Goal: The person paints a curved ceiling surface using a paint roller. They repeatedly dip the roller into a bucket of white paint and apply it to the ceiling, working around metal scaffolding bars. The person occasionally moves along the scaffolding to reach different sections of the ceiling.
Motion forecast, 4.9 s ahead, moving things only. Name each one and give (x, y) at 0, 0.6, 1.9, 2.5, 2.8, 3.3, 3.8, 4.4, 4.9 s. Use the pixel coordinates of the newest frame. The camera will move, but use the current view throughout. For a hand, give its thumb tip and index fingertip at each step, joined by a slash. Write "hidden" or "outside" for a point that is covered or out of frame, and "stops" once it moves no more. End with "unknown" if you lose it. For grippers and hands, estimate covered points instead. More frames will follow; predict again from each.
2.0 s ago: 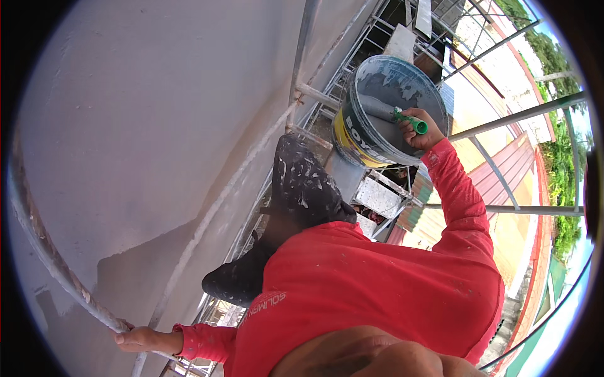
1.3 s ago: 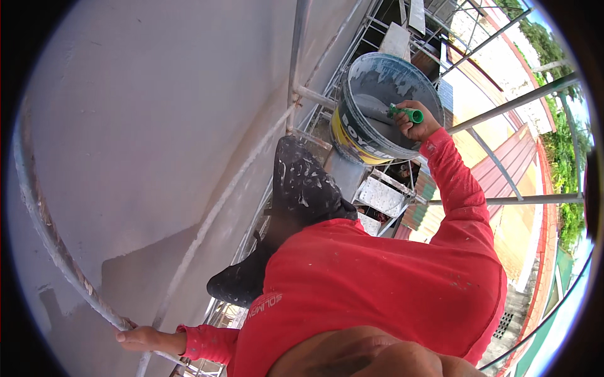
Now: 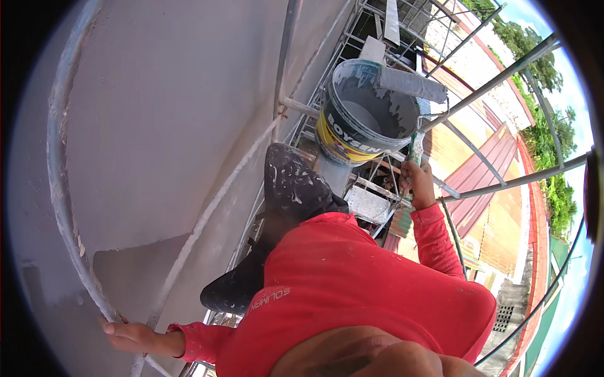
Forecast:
paint roller with green handle: (413, 86) (231, 98) (116, 232) (179, 172) (208, 212) (208, 331) (180, 300) (135, 262) (111, 252)
left hand: (102, 324)/(99, 310) (154, 357)/(150, 362) (200, 294)/(194, 277) (223, 261)/(215, 259) (247, 256)/(220, 252) (250, 306)/(239, 313) (237, 311)/(232, 316) (185, 274)/(184, 274) (171, 271)/(172, 269)
right hand: (406, 161)/(406, 165) (279, 190)/(280, 186) (210, 264)/(205, 258) (230, 220)/(229, 216) (243, 250)/(236, 248) (248, 284)/(225, 280) (191, 232)/(180, 226) (189, 230)/(183, 224) (187, 226)/(184, 222)

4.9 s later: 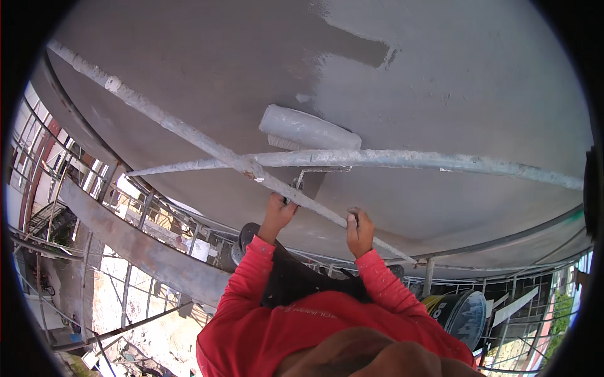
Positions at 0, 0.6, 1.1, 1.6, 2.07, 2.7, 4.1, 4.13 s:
paint roller with green handle: (311, 131) (335, 101) (360, 66) (369, 49) (339, 130) (296, 183) (300, 204) (301, 203)
left hand: (298, 198)/(298, 199) (321, 170)/(321, 171) (343, 154)/(335, 158) (354, 146)/(351, 157) (321, 196)/(319, 201) (290, 229)/(287, 241) (301, 238)/(294, 246) (302, 238)/(294, 246)
right hand: (351, 216)/(351, 212) (352, 217)/(352, 213) (354, 215)/(353, 211) (363, 209)/(360, 210) (357, 207)/(354, 205) (347, 219)/(349, 216) stops

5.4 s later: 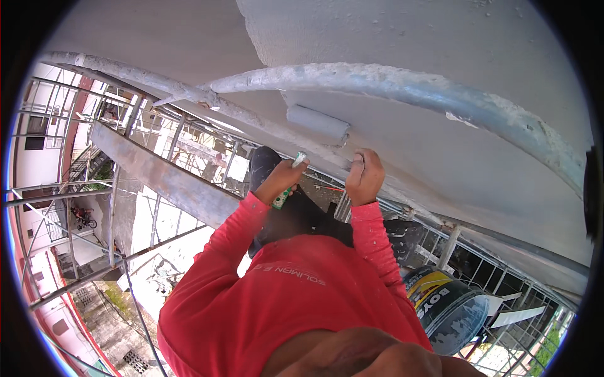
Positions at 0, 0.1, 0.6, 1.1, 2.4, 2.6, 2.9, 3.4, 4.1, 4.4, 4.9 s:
paint roller with green handle: (318, 123) (314, 114) (308, 122) (308, 118) outside (348, 40) (322, 102) (318, 128) (154, 198) (136, 21) outside
left hand: (308, 161)/(300, 175) (300, 158)/(293, 174) (297, 155)/(289, 170) (295, 157)/(290, 171) (346, 75)/(344, 89) (329, 114)/(328, 124) (306, 153)/(308, 165) (314, 161)/(306, 171) (196, 260)/(207, 264) (159, 205)/(178, 195) (208, 95)/(221, 138)

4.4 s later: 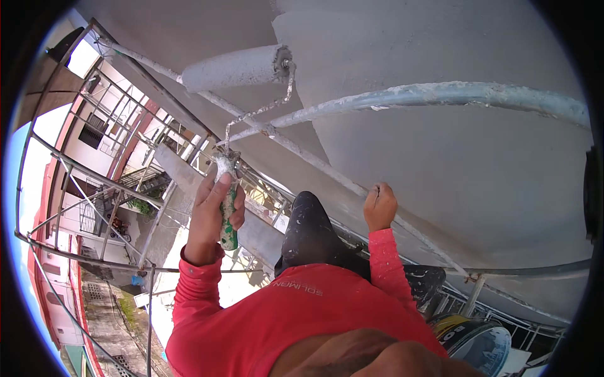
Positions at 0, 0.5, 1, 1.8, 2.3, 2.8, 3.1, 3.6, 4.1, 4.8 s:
paint roller with green handle: (236, 69) (311, 42) outside hidden hidden outside (259, 32) outside hidden hidden
left hand: (224, 175)/(237, 178) (271, 115)/(273, 141) (229, 8)/(243, 42) unknown

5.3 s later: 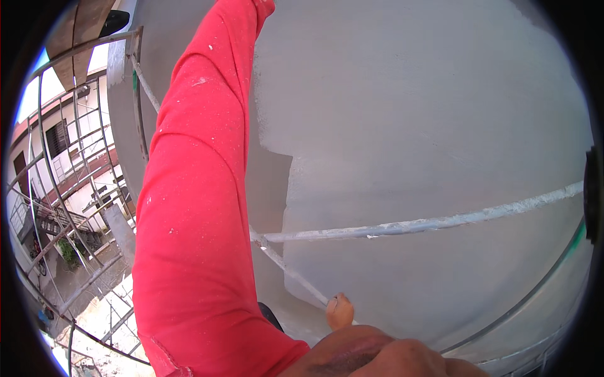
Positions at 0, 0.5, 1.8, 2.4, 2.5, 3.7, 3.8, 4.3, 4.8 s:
paint roller with green handle: (285, 22) (289, 30) (245, 101) (272, 182) (273, 168) (227, 104) (222, 98) (281, 182) (214, 216)
left hand: outside (255, 45)/(245, 68) (264, 58)/(262, 77) (241, 212)/(233, 225) (240, 201)/(234, 216) (269, 5)/(270, 18) (254, 43)/(254, 53) (251, 220)/(241, 237) (217, 276)/(225, 274)

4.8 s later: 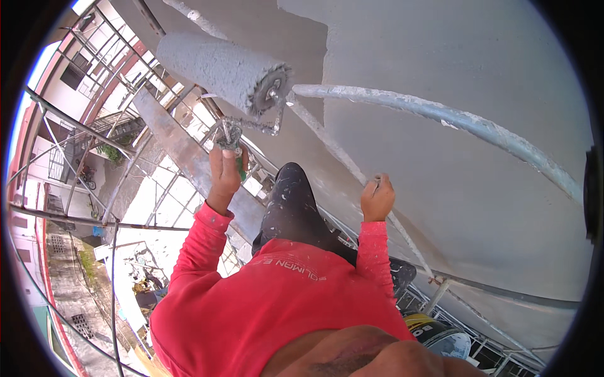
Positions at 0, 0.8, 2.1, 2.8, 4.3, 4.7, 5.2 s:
paint roller with green handle: (225, 74) (302, 140) (309, 142) (310, 45) (308, 108) (315, 36) (325, 53)
left hand: (228, 148)/(243, 141) (294, 158)/(287, 166) (301, 153)/(293, 164) (291, 104)/(290, 106) (286, 142)/(281, 143) (300, 95)/(299, 94) (309, 107)/(307, 106)

